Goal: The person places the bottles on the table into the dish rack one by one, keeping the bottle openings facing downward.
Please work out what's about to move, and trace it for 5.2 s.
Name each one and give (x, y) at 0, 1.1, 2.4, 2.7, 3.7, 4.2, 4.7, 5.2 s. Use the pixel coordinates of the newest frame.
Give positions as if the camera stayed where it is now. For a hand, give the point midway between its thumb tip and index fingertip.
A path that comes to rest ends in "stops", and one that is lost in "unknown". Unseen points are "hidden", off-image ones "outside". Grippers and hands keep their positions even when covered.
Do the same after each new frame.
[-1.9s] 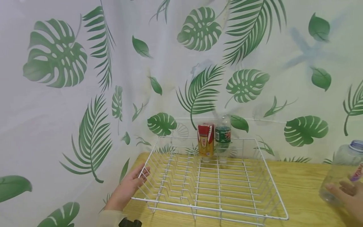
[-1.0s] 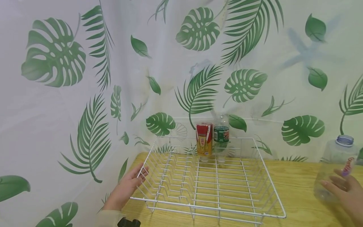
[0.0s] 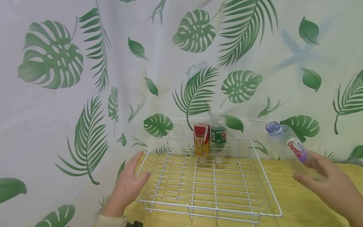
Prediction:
clear plastic bottle with purple label: (291, 150) (222, 195) (223, 203) (229, 198) (239, 198) (249, 211) (249, 213) (254, 213)
left hand: (155, 156) (222, 188) (225, 196) (224, 194) (238, 203) (246, 215) (244, 214) (232, 196)
right hand: (294, 158) (244, 187) (234, 194) (241, 188) (257, 176) (245, 187) (242, 191) (246, 189)

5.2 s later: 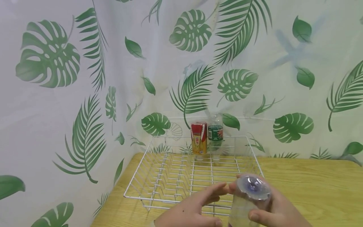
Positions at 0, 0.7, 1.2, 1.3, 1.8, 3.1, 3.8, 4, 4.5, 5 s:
clear plastic bottle with purple label: (248, 207) (249, 206) (250, 205) (250, 205) (252, 203) (257, 131) (236, 131) (236, 135) (234, 137) hidden
left hand: (228, 192) (176, 160) (156, 159) (155, 160) (148, 164) stops
right hand: (241, 185) (243, 182) (244, 180) (244, 180) (247, 177) (256, 111) (240, 111) (240, 114) (237, 116) unknown

